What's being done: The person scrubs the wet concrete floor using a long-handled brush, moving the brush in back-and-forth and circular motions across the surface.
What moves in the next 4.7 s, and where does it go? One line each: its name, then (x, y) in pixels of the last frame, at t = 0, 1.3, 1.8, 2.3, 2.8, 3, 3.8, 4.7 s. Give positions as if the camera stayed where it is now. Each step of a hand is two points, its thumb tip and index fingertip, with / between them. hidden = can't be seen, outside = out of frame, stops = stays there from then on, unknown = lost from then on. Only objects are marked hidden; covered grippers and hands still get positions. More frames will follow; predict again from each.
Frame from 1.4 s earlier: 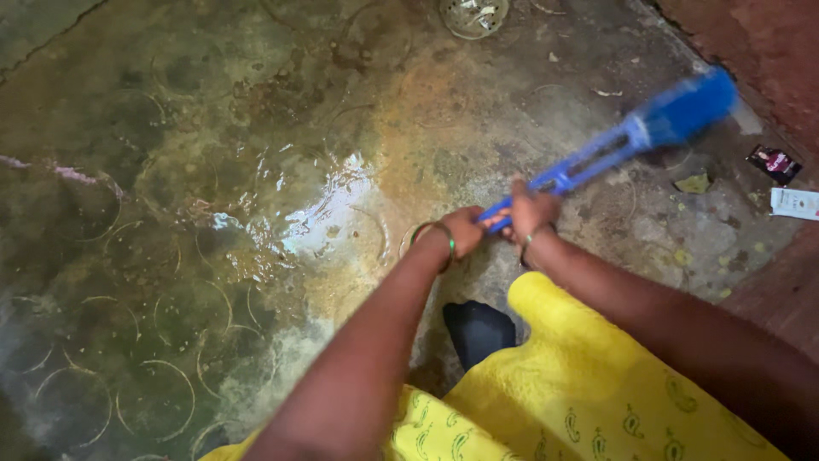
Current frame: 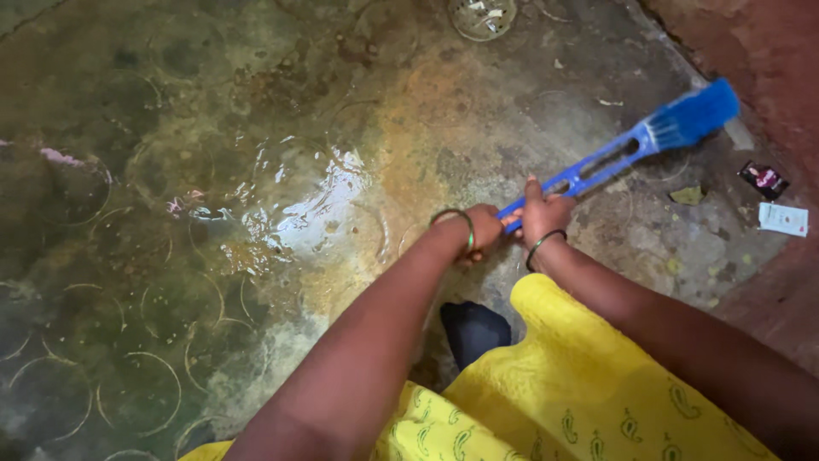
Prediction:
blue long-handled scrub brush: (608, 159) (437, 70) (311, 162) (421, 56) (391, 68) (460, 33) (459, 27) outside
left hand: (515, 213)/(502, 232) (453, 199)/(460, 209) (433, 241)/(437, 239) (434, 189)/(447, 197) (443, 175)/(451, 179) (443, 166)/(451, 171) (442, 158)/(448, 168) (424, 127)/(431, 138)
right hand: (528, 177)/(524, 198) (425, 161)/(456, 109) (372, 230)/(363, 171) (414, 157)/(444, 95) (410, 165)/(420, 112) (433, 126)/(462, 83) (425, 123)/(455, 77) (410, 90)/(448, 45)

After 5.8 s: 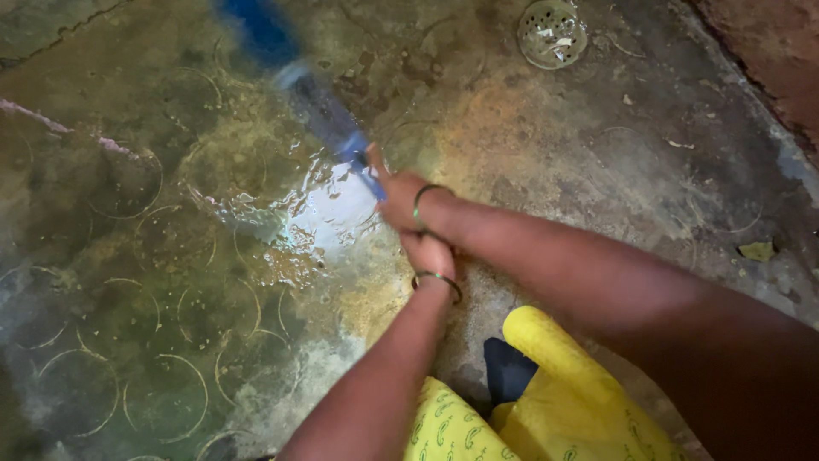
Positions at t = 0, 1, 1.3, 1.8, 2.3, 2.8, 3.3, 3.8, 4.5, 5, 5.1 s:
blue long-handled scrub brush: (326, 113) (255, 136) (445, 7) (355, 106) (501, 49) (321, 115) (438, 38) (391, 69) (317, 82) (194, 158) (209, 130)
left hand: (434, 211)/(431, 208) (417, 177)/(423, 173) (459, 94)/(466, 115) (442, 220)/(448, 216) (472, 175)/(484, 183) (439, 205)/(446, 207) (455, 169)/(461, 177) (429, 191)/(439, 196) (332, 201)/(326, 190) (278, 265)/(270, 243) (272, 260)/(258, 238)
right hand: (388, 204)/(381, 141) (356, 208)/(328, 150) (425, 66)/(438, 58) (408, 201)/(412, 142) (465, 141)/(496, 102) (389, 199)/(385, 138) (428, 136)/(460, 84) (395, 161)/(423, 107) (316, 182)/(337, 131) (243, 244)/(253, 169) (240, 233)/(261, 162)

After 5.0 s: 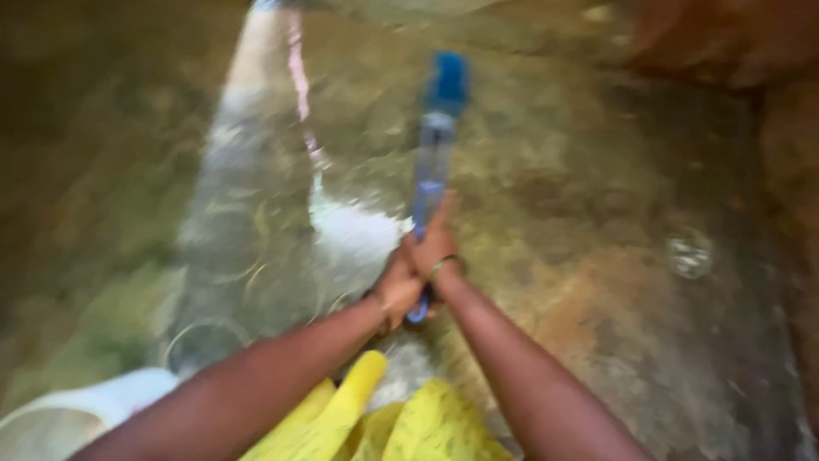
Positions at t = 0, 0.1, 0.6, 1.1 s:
blue long-handled scrub brush: (433, 160) (455, 150) (383, 151) (320, 144)
left hand: (432, 267)/(434, 248) (429, 260)/(428, 238) (394, 264)/(379, 243) (363, 244)/(352, 238)
right hand: (408, 233)/(455, 190) (410, 224)/(460, 188) (374, 237)/(406, 189) (337, 234)/(360, 174)

